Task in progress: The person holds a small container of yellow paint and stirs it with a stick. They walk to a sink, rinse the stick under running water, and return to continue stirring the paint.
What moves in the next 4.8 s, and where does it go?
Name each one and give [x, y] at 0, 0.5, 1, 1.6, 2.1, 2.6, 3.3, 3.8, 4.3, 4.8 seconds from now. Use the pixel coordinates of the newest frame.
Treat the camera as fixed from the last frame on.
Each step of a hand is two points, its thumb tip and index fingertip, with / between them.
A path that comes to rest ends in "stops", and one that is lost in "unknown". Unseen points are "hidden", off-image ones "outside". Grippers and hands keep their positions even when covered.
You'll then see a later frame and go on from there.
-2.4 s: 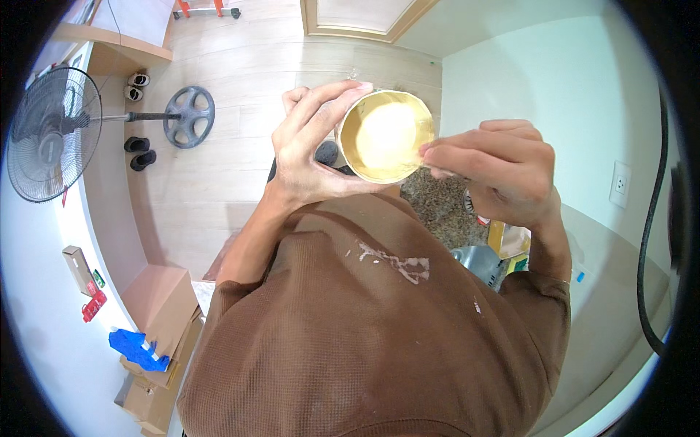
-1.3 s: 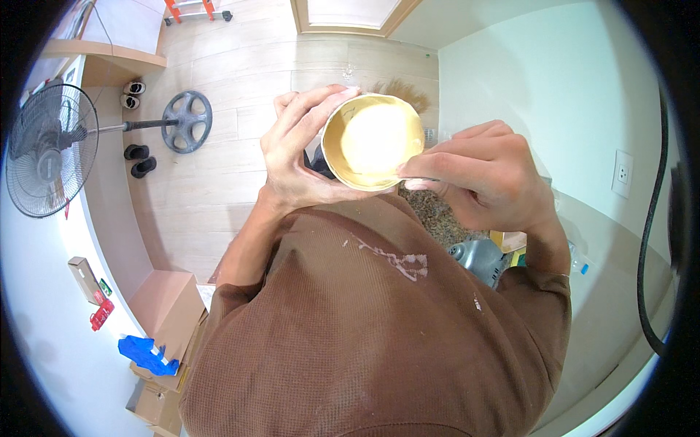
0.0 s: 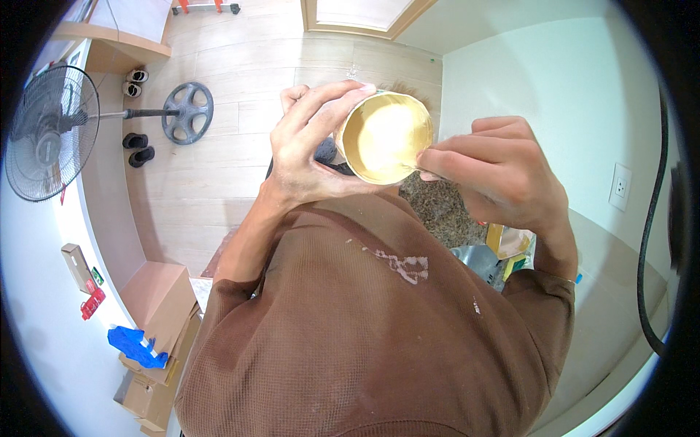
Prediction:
small cup of yellow paint: [386, 138] [381, 132] [384, 123] [386, 123] [386, 130] [378, 139] [362, 147] [365, 134] [369, 134] [382, 132]
flat wooden stirring stick: [420, 168] [394, 170] [426, 124] [383, 164] [388, 174] [409, 146] [378, 131] [400, 168] [392, 137] [393, 137]
left hand: [386, 172]/[371, 90] [382, 168]/[362, 82] [386, 162]/[362, 74] [389, 164]/[360, 72] [387, 171]/[365, 80] [387, 184]/[372, 87] [377, 188]/[361, 87] [374, 179]/[356, 79] [381, 178]/[369, 80] [379, 178]/[379, 87]
right hand: [447, 171]/[431, 166] [416, 166]/[403, 159] [429, 122]/[433, 116] [413, 189]/[400, 177] [418, 196]/[406, 180] [431, 173]/[418, 149] [409, 149]/[395, 130] [427, 183]/[413, 172] [419, 168]/[404, 151] [437, 172]/[419, 163]

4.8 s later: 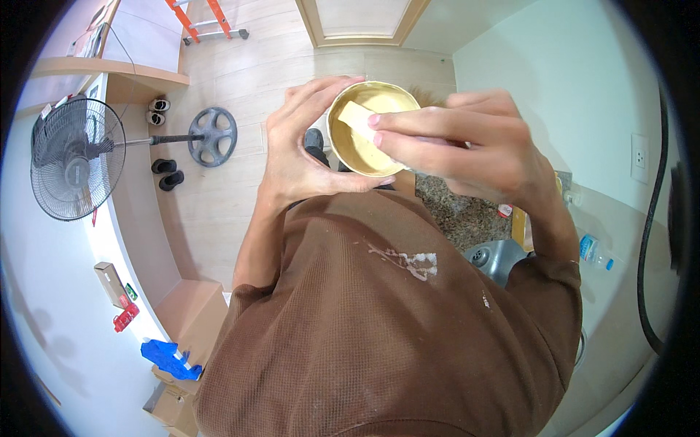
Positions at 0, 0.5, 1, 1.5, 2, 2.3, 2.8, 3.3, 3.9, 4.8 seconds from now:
small cup of yellow paint: [372, 128] [359, 113] [355, 95] [362, 108] [359, 118] [360, 118] [358, 119] [359, 118] [367, 117] [365, 131]
flat wooden stirring stick: [370, 127] [400, 136] [387, 128] [392, 122] [399, 131] [408, 128] [366, 170] [360, 144] [397, 143] [379, 178]
left hand: [377, 172]/[361, 87] [363, 158]/[358, 72] [361, 136]/[333, 50] [373, 147]/[340, 57] [370, 156]/[336, 66] [370, 155]/[330, 67] [370, 165]/[329, 70] [372, 162]/[330, 66] [374, 157]/[346, 69] [375, 175]/[343, 82]
right hand: [421, 154]/[396, 146] [429, 148]/[409, 134] [409, 147]/[396, 128] [409, 135]/[394, 120] [415, 135]/[401, 121] [410, 134]/[409, 123] [382, 171]/[370, 163] [390, 143]/[369, 137] [419, 145]/[404, 135] [411, 168]/[389, 166]

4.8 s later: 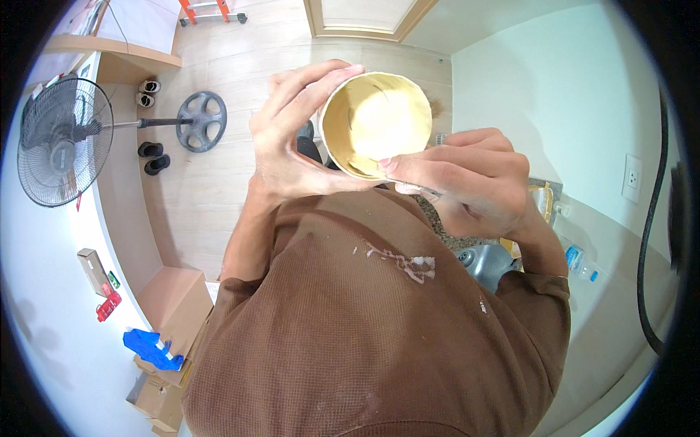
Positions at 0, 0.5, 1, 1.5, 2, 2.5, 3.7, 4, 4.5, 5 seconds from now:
small cup of yellow paint: [375, 126] [374, 124] [379, 123] [370, 119] [373, 123] [370, 123] [382, 117] [387, 116] [378, 116] [384, 117]
flat wooden stirring stick: [388, 177] [413, 147] [404, 168] [396, 164] [407, 147] [397, 175] [428, 119] [419, 138] [406, 147] [428, 140]
left hand: [379, 172]/[358, 73] [377, 167]/[360, 71] [378, 163]/[363, 70] [374, 162]/[355, 71] [375, 161]/[358, 75] [375, 160]/[350, 73] [386, 151]/[370, 69] [390, 149]/[372, 68] [384, 153]/[357, 65] [390, 155]/[366, 67]
right hand: [421, 169]/[401, 167] [428, 148]/[425, 139] [421, 169]/[414, 159] [409, 164]/[401, 155] [418, 149]/[413, 142] [431, 175]/[416, 172] [437, 120]/[433, 109] [413, 140]/[415, 129] [423, 153]/[415, 142] [450, 141]/[439, 132]

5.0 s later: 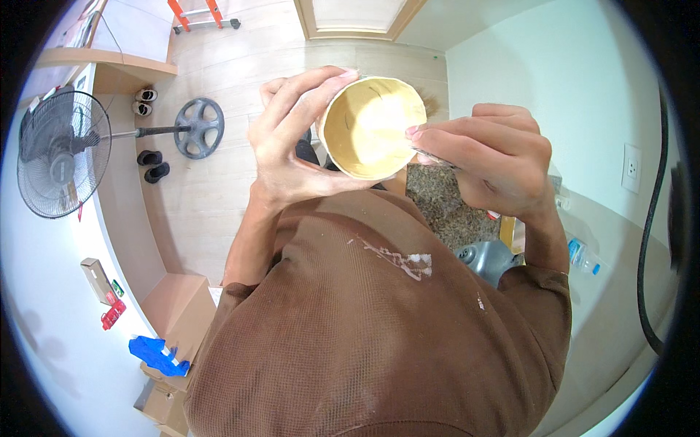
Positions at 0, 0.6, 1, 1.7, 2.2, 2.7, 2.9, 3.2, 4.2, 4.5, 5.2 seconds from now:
small cup of yellow paint: [374, 128] [380, 126] [382, 128] [380, 129] [383, 134] [382, 136] [381, 137] [375, 138] [353, 100] [317, 41] [238, 8]
flat wooden stirring stick: [418, 150] [427, 164] [412, 136] [407, 130] [397, 130] [385, 131] [411, 150] [393, 146] [373, 120] [321, 67] outside
left hand: [382, 165]/[353, 77] [385, 165]/[359, 76] [386, 166]/[365, 78] [388, 170]/[365, 77] [390, 174]/[366, 82] [389, 178]/[364, 84] [390, 181]/[366, 84] [384, 179]/[360, 85] [359, 144]/[334, 47] [322, 82]/outside [242, 41]/outside
right hand: [441, 149]/[429, 141] [443, 152]/[433, 150] [420, 141]/[418, 133] [406, 128]/[413, 119] [397, 124]/[399, 117] [391, 125]/[394, 116] [418, 130]/[416, 130] [407, 127]/[405, 126] [395, 134]/[375, 108] [344, 90]/[325, 52] outside

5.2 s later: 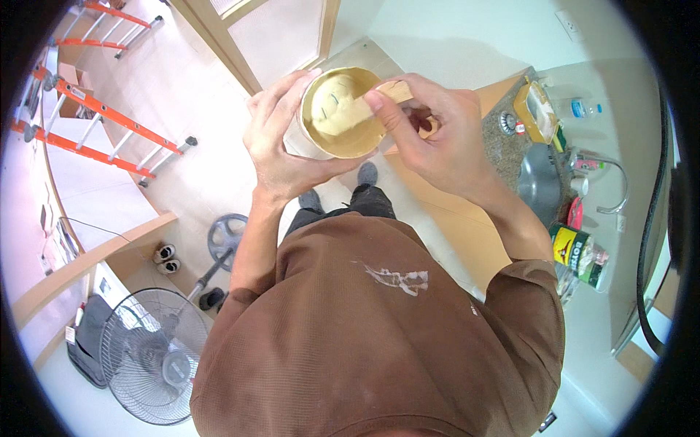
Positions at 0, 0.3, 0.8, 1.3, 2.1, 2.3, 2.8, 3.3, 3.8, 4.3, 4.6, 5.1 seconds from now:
small cup of yellow paint: [345, 114] [324, 137] [327, 159] [336, 168] [372, 106] [393, 90] [422, 85] [418, 97] [410, 105] [402, 111] [405, 113] [394, 112]
flat wooden stirring stick: [365, 106] [359, 153] [338, 203] [363, 204] [405, 139] [448, 116] [475, 65] [465, 81] [459, 87] [451, 113] [450, 125] [446, 99]
left hand: [356, 141]/[318, 75] [345, 170]/[303, 99] [348, 191]/[299, 120] [356, 197]/[306, 129] [396, 130]/[326, 74] [414, 113]/[347, 66] [435, 103]/[379, 68] [432, 110]/[379, 93] [428, 108]/[368, 110] [421, 112]/[353, 124] [423, 114]/[362, 120] [417, 113]/[352, 120]
right hand: [373, 102]/[374, 106] [371, 155]/[357, 146] [374, 198]/[349, 199] [387, 211]/[369, 208] [421, 137]/[415, 126] [460, 110]/[455, 104] [473, 49]/[479, 55] [462, 66]/[467, 69] [456, 80]/[463, 77] [447, 92]/[452, 100] [454, 105]/[450, 113] [450, 82]/[449, 92]

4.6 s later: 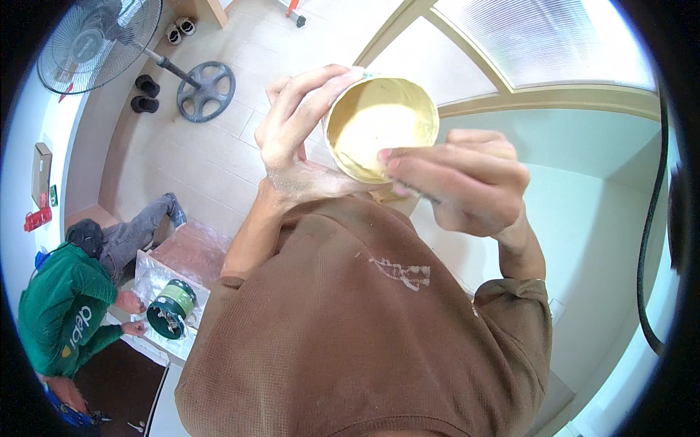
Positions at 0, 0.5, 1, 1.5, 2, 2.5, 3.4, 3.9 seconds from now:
small cup of yellow paint: [382, 129] [378, 126] [377, 128] [377, 125] [376, 115] [374, 108] [369, 111] [363, 111]
flat wooden stirring stick: [390, 175] [417, 163] [384, 175] [406, 140] [419, 105] [401, 133] [384, 114] [384, 135]
left hand: [389, 160]/[357, 76] [386, 161]/[353, 76] [385, 162]/[354, 78] [383, 157]/[359, 76] [382, 149]/[360, 69] [382, 132]/[351, 69] [382, 141]/[345, 67] [384, 139]/[334, 64]
right hand: [416, 178]/[404, 162] [437, 168]/[427, 156] [412, 178]/[399, 163] [429, 137]/[410, 134] [436, 110]/[426, 101] [404, 140]/[411, 126] [399, 133]/[390, 106] [406, 152]/[394, 130]

